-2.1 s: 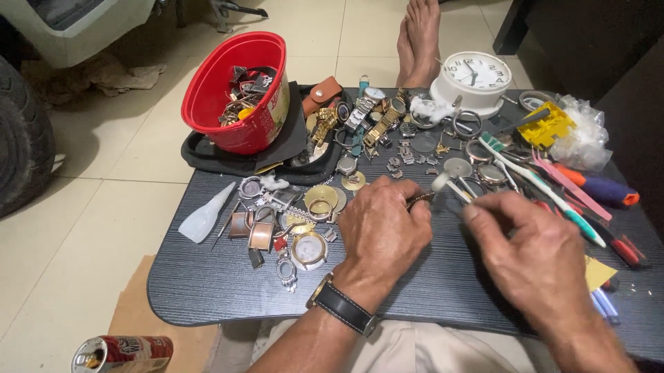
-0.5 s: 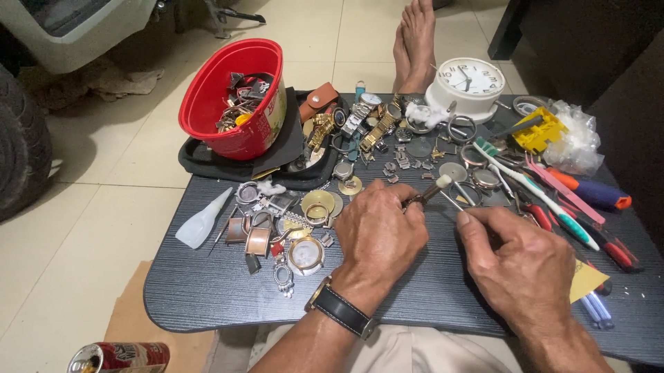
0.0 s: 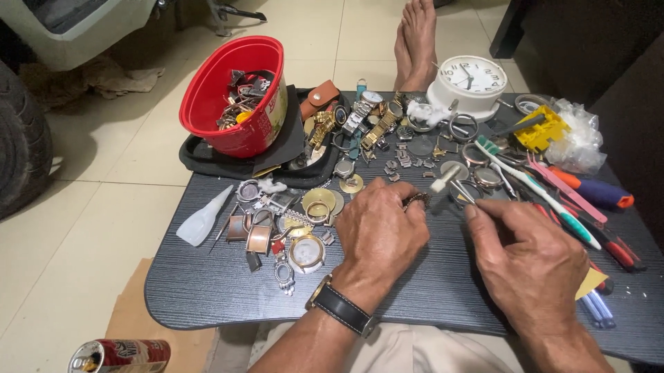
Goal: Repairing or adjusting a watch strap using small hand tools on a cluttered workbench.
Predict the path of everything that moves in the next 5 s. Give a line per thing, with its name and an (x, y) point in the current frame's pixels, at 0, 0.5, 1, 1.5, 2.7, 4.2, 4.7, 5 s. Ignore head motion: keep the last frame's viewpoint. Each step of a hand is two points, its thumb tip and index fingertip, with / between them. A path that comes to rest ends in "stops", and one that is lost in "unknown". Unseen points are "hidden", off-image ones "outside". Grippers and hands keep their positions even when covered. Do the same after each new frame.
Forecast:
small watchmaker's hammer: (456, 189) (458, 188) (507, 182) (468, 175) stops
rectangular steel watch with link bracelet: (416, 199) (417, 199) (389, 211) (360, 223) (360, 223) (372, 202) (334, 135) (326, 128)
yellow-backed sandpaper piece with writing: (591, 281) (591, 281) (591, 281) hidden (560, 267) (454, 220) (445, 213) (444, 209)
left hand: (416, 206)/(410, 197) (417, 207)/(412, 200) (374, 170)/(381, 157) (490, 260)/(496, 242) (546, 284)/(526, 271) (380, 212)/(358, 193) (339, 142)/(337, 135) (324, 140)/(320, 117)
right hand: (477, 211)/(480, 206) (477, 208)/(483, 212) (518, 218)/(515, 188) (580, 197)/(588, 179) outside/(610, 175) (462, 205)/(464, 181) (456, 219)/(458, 188) (452, 212)/(457, 187)

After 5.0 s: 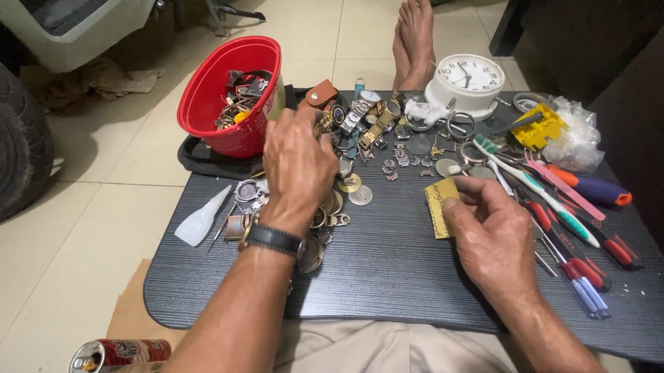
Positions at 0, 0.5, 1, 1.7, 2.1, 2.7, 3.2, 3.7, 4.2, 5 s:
small watchmaker's hammer: (461, 172) (461, 172) (461, 172) (461, 172) (461, 172) (461, 172) (456, 192) (460, 181) stops
rectangular steel watch with link bracelet: (325, 126) (320, 156) stops
yellow-backed sandpaper piece with writing: (442, 206) (439, 212) (449, 206) (437, 211) (487, 202) (497, 177) (491, 173) (482, 173) (506, 185) (505, 190)
dark round watch case: (466, 192) (466, 192) (466, 192) (466, 192) (466, 192) (466, 192) (453, 194) (441, 196) (429, 197) (419, 190)
left hand: (323, 138)/(319, 116) (428, 214)/(425, 209) (372, 184)/(377, 183) (426, 203)/(417, 201) (431, 197)/(434, 190) (443, 192)/(437, 191) (431, 196)/(423, 195) (428, 193)/(423, 182) (414, 188)/(416, 185) (418, 195)/(418, 171)
right hand: (451, 210)/(455, 185) (444, 209)/(447, 192) (457, 198)/(458, 191) (445, 207)/(441, 194) (499, 211)/(509, 194) (506, 185)/(507, 185) (448, 201)/(466, 191) (472, 191)/(472, 191) (468, 200)/(474, 190) (454, 208)/(451, 201)

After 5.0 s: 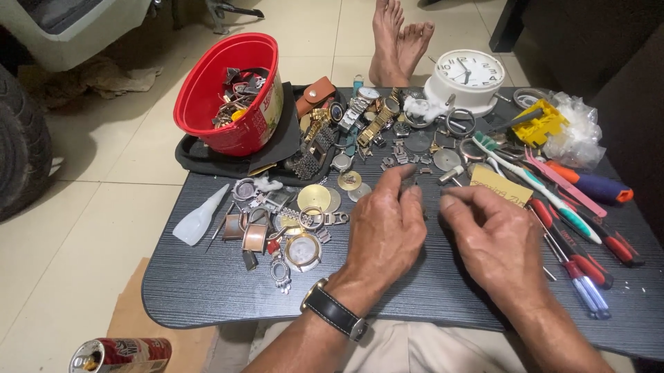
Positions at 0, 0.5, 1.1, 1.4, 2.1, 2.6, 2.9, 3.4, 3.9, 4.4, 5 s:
dark round watch case: (413, 189) (426, 199) stops
left hand: (412, 194)/(413, 169) (414, 192)/(418, 199) (410, 189)/(419, 194) stops
right hand: (450, 206)/(446, 199) (447, 203)/(447, 206) (448, 211)/(446, 210) (442, 213)/(440, 212) (455, 207)/(444, 198) (447, 199)/(445, 209) (447, 199)/(450, 209) (445, 201)/(449, 210) (450, 198)/(452, 210) (446, 203)/(448, 212) (450, 195)/(454, 216)

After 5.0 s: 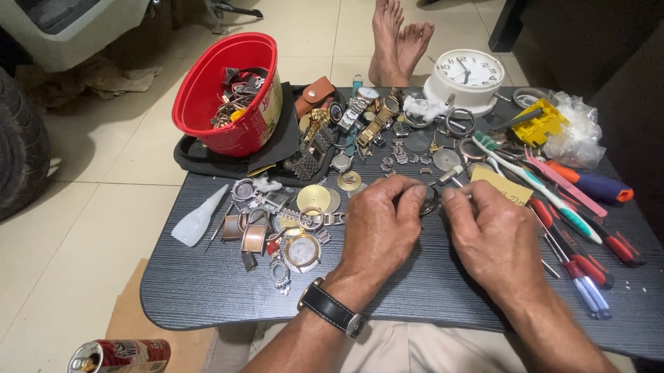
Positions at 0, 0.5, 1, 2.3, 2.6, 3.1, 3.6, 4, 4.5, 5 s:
dark round watch case: (428, 200) (429, 202) (429, 201) (430, 205) (430, 200) (428, 203) (420, 201) (420, 197) (420, 194) (416, 191)
left hand: (416, 194)/(422, 192) (419, 195)/(421, 193) (419, 195)/(422, 193) (420, 197)/(423, 193) (417, 195)/(422, 193) (416, 199)/(420, 190) (417, 194)/(417, 200) (412, 191)/(415, 178) (410, 193)/(415, 182) (406, 205)/(407, 170)
right hand: (449, 195)/(454, 215) (447, 197)/(453, 210) (451, 197)/(455, 212) (448, 202)/(454, 217) (455, 192)/(457, 206) (454, 201)/(452, 202) (450, 214)/(448, 204) (446, 209)/(447, 200) (442, 204)/(444, 201) (439, 209)/(441, 213)

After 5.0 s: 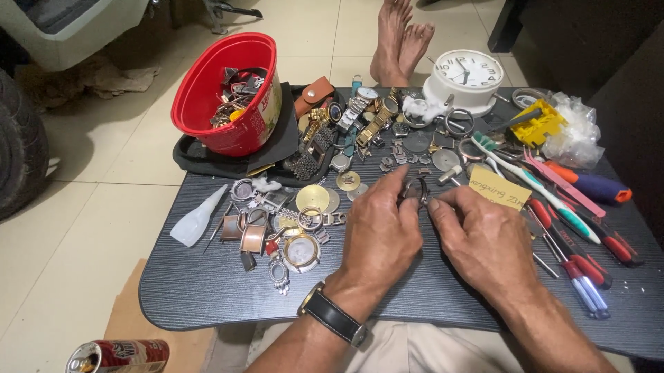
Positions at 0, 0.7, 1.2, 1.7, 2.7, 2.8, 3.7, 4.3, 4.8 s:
dark round watch case: (415, 191) (421, 192) (427, 193) (424, 198) (428, 203) stops
left hand: (405, 204)/(406, 170) (417, 195)/(411, 170) (412, 197)/(415, 193) (412, 200)/(416, 196) (411, 203)/(412, 195) (412, 205)/(415, 198) (414, 207)/(411, 205) stops
right hand: (438, 208)/(440, 212) (437, 208)/(436, 191) (440, 203)/(438, 198) (448, 210)/(451, 213) (449, 208)/(451, 214) (449, 208)/(451, 214) (453, 212)/(451, 220) stops

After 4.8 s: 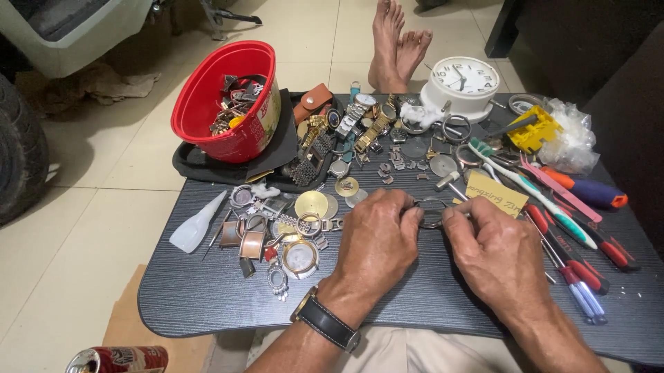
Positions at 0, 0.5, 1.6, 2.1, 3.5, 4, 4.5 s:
left hand: (415, 214)/(410, 216) (413, 213)/(410, 216) (418, 203)/(421, 217) (408, 198)/(400, 231) (412, 200)/(404, 230) (413, 202)/(402, 227) (415, 205)/(410, 215)
right hand: (453, 216)/(453, 225) (450, 218)/(450, 226) (449, 212)/(452, 220) (448, 207)/(448, 210) (450, 208)/(451, 216) (448, 214)/(450, 223) (450, 215)/(454, 224)

